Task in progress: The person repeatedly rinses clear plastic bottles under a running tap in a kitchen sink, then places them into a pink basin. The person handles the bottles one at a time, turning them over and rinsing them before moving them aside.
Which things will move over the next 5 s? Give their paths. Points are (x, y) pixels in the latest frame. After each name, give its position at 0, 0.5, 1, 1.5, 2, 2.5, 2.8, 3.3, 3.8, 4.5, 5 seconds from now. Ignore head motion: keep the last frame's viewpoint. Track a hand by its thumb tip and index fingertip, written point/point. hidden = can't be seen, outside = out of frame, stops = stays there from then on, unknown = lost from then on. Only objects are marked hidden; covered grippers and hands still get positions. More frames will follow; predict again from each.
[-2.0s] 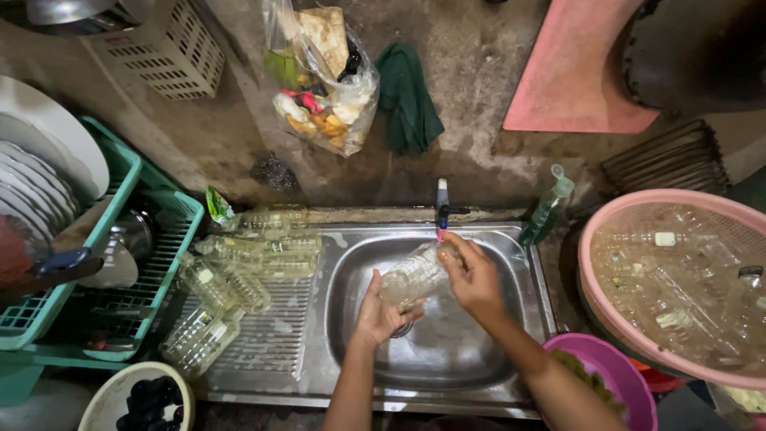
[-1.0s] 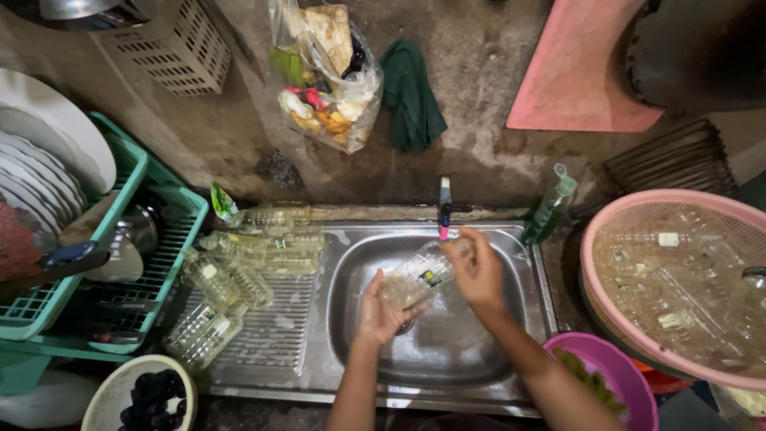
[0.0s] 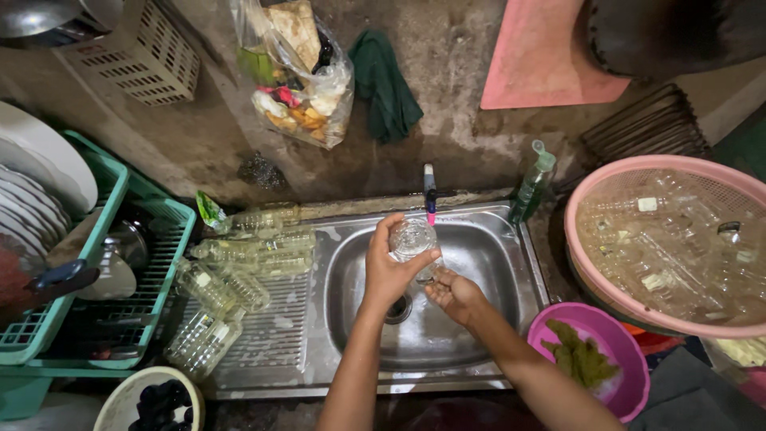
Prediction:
clear plastic bottle: (413, 244) (430, 254) (545, 247) (669, 268) (682, 275) (673, 258) (673, 258) hidden hidden hidden hidden
clear plastic bottle: (213, 344) (213, 344) (213, 344) (213, 344) (213, 344) (213, 344) (213, 344) (213, 344) (213, 344) (206, 363) (284, 320)
left hand: (438, 253)/(403, 217) (458, 258)/(430, 221) (571, 277)/(546, 225) (663, 310)/(669, 272) (659, 318)/(674, 275) (651, 318)/(668, 278) (639, 308)/(651, 268) (441, 277)/(426, 251) (298, 318)/(281, 304) (224, 349)/(199, 345) (287, 332)/(262, 320)
right hand: (437, 270)/(435, 270) (447, 284)/(439, 282) (586, 253)/(563, 258) (683, 277)/(693, 269) (684, 287)/(721, 277) (694, 294)/(731, 278) (672, 276)/(702, 258) (439, 265)/(442, 243) (296, 311)/(294, 291) (262, 332)/(260, 310) (296, 326)/(293, 307)

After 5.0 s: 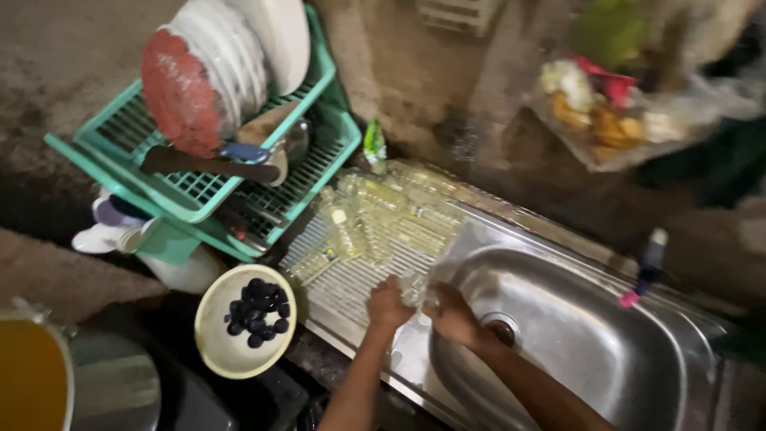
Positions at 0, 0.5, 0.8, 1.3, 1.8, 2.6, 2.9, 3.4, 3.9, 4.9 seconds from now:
clear plastic bottle: (410, 291) (566, 333) (593, 359) (597, 341) (579, 312) (631, 349) (622, 356) (618, 354) (609, 348) (600, 351)
black tap handle: (661, 279) (661, 279) (661, 279) (669, 293) (652, 296) (649, 299) (649, 299) (649, 299) (657, 309) (709, 300)
left hand: (412, 308)/(393, 280) (577, 359)/(557, 310) (609, 376)/(588, 326) (596, 324)/(569, 312) (560, 282)/(570, 300) (619, 319)/(611, 320) (645, 355)/(633, 326) (627, 359)/(608, 323) (612, 374)/(597, 340) (613, 343)/(601, 318)
right hand: (425, 308)/(429, 287) (619, 314)/(637, 294) (682, 327)/(703, 307) (677, 313)/(680, 303) (667, 327)/(682, 304) (628, 378)/(645, 349) (607, 364)/(629, 336) (607, 353)/(629, 326) (645, 322)/(661, 313) (632, 335)/(618, 326)

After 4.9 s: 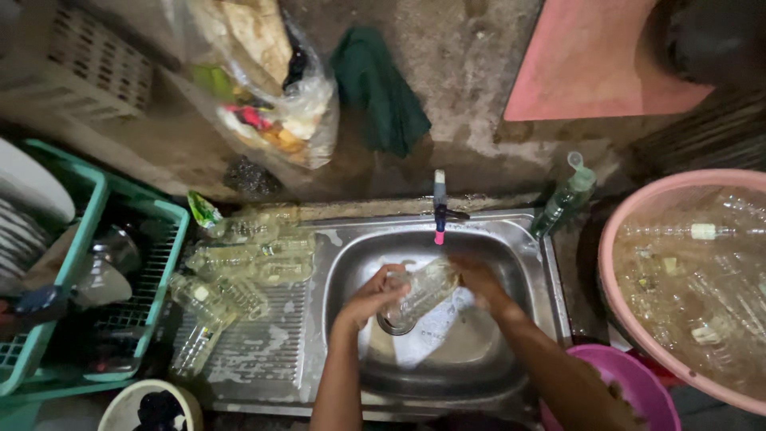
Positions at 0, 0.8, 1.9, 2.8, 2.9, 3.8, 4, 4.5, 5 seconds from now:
clear plastic bottle: (421, 295) (406, 281) (412, 267) (405, 269) (408, 273) (429, 267) (418, 247) (440, 271) (442, 288)
left hand: (409, 289)/(405, 270) (369, 277)/(393, 272) (377, 275)/(376, 257) (407, 282)/(381, 246) (408, 292)/(383, 260) (434, 264)/(437, 268) (419, 243)/(425, 250) (441, 253)/(436, 252) (455, 295)/(433, 270)
right hand: (452, 261)/(444, 259) (448, 248)/(453, 236) (458, 244)/(455, 237) (446, 268)/(437, 271) (448, 265)/(440, 270) (456, 245)/(454, 238) (433, 256)/(447, 235) (449, 294)/(461, 276) (446, 318)/(455, 294)

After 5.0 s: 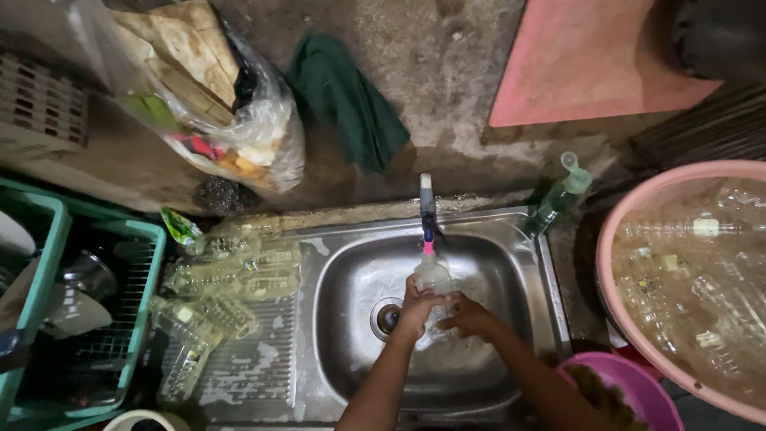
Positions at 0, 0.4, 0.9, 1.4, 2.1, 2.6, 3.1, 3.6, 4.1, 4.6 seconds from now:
clear plastic bottle: (434, 293) (436, 295) (434, 296) (432, 293) (419, 318) (396, 289) (388, 305) (390, 301) (372, 310) (385, 310)
black tap handle: (437, 232) (437, 232) (440, 235) (439, 233) (440, 208) stops
left hand: (447, 302)/(424, 275) (447, 300)/(425, 275) (444, 300)/(425, 272) (443, 299)/(424, 270) (428, 324)/(420, 278) (368, 308)/(350, 283) (346, 298)/(373, 294) (355, 326)/(343, 283) (324, 301)/(365, 303) (350, 327)/(345, 301)
right hand: (439, 325)/(448, 298) (440, 324)/(449, 298) (442, 249)/(448, 231) (442, 241)/(442, 227) (415, 285)/(412, 269) (452, 252)/(444, 245) (436, 284)/(437, 259) (445, 270)/(438, 284) (410, 296)/(416, 281) (444, 279)/(432, 277)

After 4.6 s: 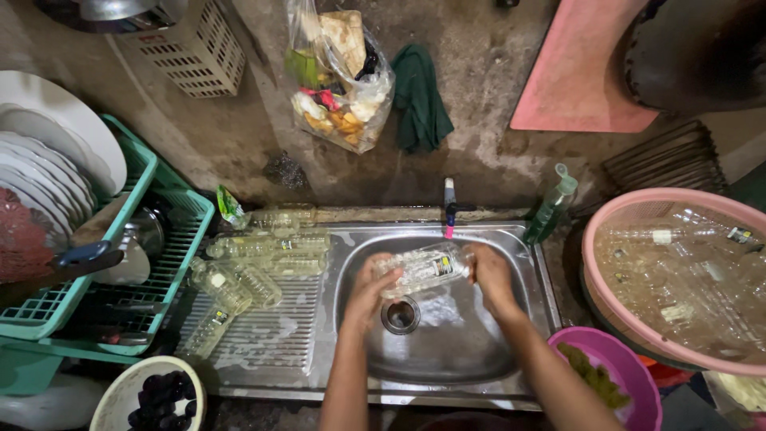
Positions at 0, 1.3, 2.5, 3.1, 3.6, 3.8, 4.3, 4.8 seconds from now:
clear plastic bottle: (424, 269) (445, 321) (439, 252) (548, 258) outside outside outside (765, 245)
left hand: (400, 271)/(393, 257) (390, 252)/(399, 261) (414, 263)/(422, 254) (497, 260)/(507, 256) (636, 292)/(633, 275) (648, 310)/(643, 287) (687, 308)/(688, 275) (697, 315)/(705, 282)
right hand: (473, 251)/(462, 252) (431, 288)/(420, 278) (458, 262)/(446, 263) (549, 271)/(621, 236) (762, 287)/outside outside (764, 261)/outside (732, 259)/outside

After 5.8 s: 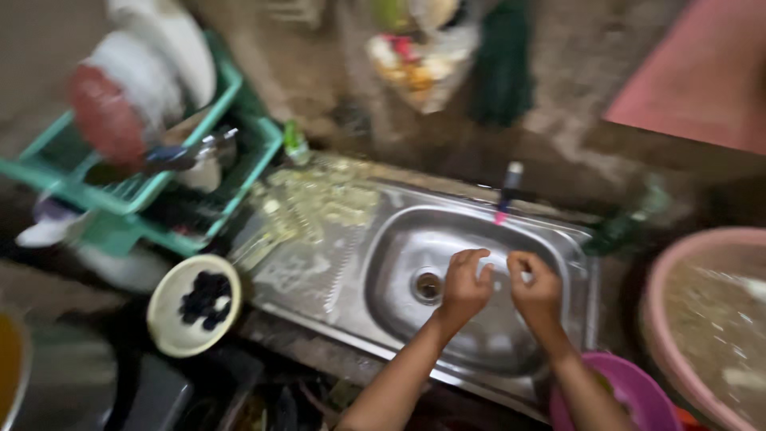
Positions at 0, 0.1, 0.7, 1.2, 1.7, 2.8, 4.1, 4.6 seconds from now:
clear plastic bottle with white label: (276, 215) (276, 215) (276, 215) (267, 221) (303, 237) (457, 248) (498, 294) (483, 289)
black tap handle: (519, 196) (519, 196) (519, 196) (519, 196) (519, 196) (527, 208) (522, 223) (522, 223)
left hand: (489, 266)/(487, 253) (445, 264)/(441, 252) (293, 256)/(281, 252) (280, 232)/(252, 232) (311, 253)/(290, 248) (478, 248)/(479, 254) (488, 238)/(494, 248) (491, 278)/(491, 268)
right hand: (511, 261)/(513, 256) (464, 261)/(465, 255) (333, 262)/(336, 260) (292, 239)/(300, 230) (315, 251)/(311, 237) (529, 214)/(535, 197) (502, 249)/(501, 242) (497, 258)/(497, 249)

